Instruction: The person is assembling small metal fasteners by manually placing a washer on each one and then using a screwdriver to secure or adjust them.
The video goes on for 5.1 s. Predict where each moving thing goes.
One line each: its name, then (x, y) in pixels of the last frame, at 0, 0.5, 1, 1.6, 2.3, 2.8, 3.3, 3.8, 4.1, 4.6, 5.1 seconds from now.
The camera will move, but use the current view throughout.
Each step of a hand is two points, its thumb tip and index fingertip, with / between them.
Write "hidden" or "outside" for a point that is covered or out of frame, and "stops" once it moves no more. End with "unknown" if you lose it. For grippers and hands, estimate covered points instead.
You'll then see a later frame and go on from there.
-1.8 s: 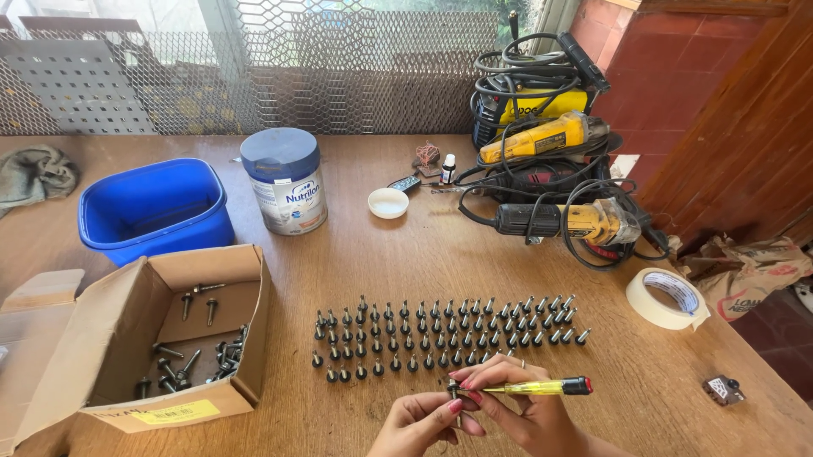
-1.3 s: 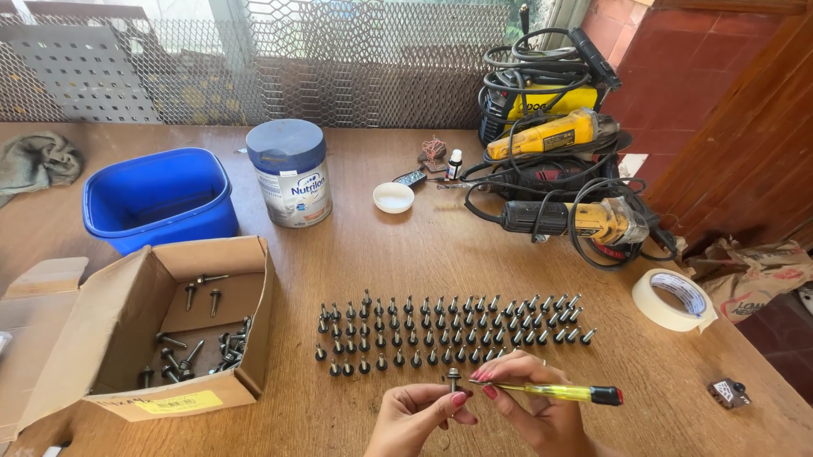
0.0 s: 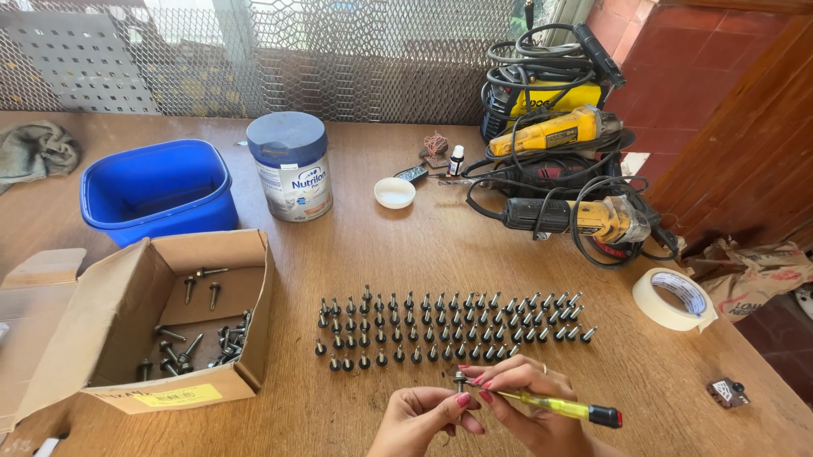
yellow screwdriver with black and red cap: (550, 404) (543, 412) (550, 404) (543, 402) (551, 399) (543, 404) (545, 395) (547, 406) (542, 383) (553, 407) (542, 419)
left hand: (467, 397)/(477, 405) (467, 396)/(479, 406) (467, 398)/(483, 407) (463, 397)/(481, 408) (463, 398)/(466, 364) (463, 394)/(473, 375) (459, 394)/(469, 377) (463, 396)/(477, 376) (464, 398)/(481, 376) (462, 394)/(477, 377) (463, 395)/(473, 369)

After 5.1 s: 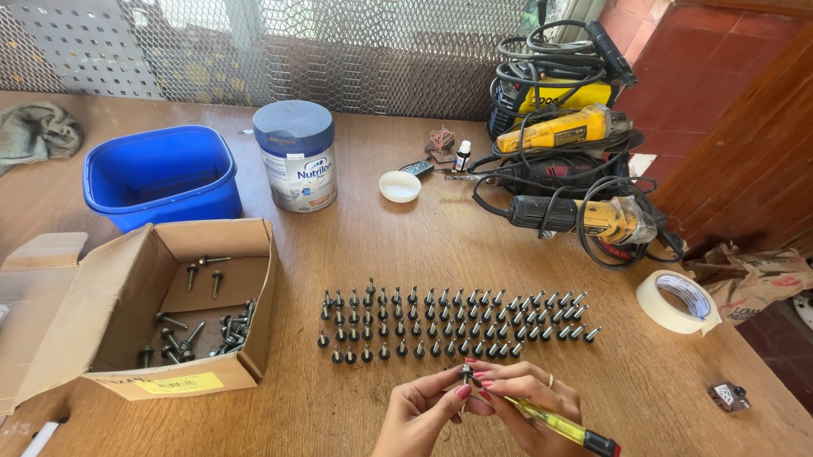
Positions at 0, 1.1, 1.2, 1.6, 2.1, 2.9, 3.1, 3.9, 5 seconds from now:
yellow screwdriver with black and red cap: (549, 419) (555, 408) (551, 407) (552, 402) (551, 410) (563, 401) (550, 405) (560, 393) (546, 408)
right hand: (489, 396)/(485, 388) (496, 396)/(487, 389) (494, 395)/(484, 388) (496, 395)/(488, 390) (491, 398)/(489, 398) (507, 392)/(503, 386) (497, 398)/(486, 389) (501, 388)/(496, 382) (499, 397)/(482, 390)

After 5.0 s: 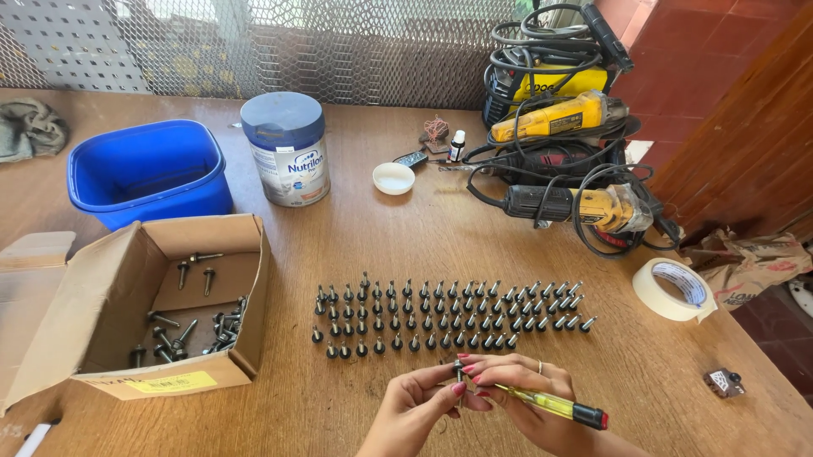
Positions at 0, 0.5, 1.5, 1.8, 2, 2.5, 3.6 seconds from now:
yellow screwdriver with black and red cap: (540, 400) (536, 378) (546, 399) (542, 399) (537, 394) (559, 379) (516, 392)
left hand: (464, 387)/(478, 369) (461, 387)/(475, 367) (468, 387)/(482, 373) (464, 386)/(479, 378) (461, 385)/(478, 378) (461, 387)/(484, 382) (464, 386)/(441, 321)
right hand: (493, 390)/(476, 383) (487, 381)/(480, 381) (496, 392)/(481, 386) (492, 395)/(478, 387) (490, 393)/(477, 387) (505, 382)/(495, 376) (474, 383)/(487, 374)

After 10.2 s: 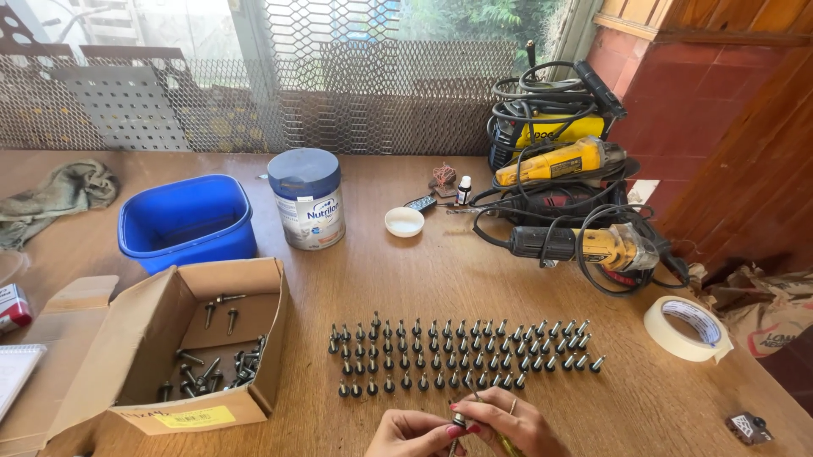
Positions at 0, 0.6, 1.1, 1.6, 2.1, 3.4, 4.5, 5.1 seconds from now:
yellow screwdriver with black and red cap: (504, 441) (527, 435) (538, 450) (533, 454) (531, 455) (516, 456) outside outside
right hand: (470, 427)/(456, 407) (477, 422)/(476, 410) (475, 432)/(489, 439) stops

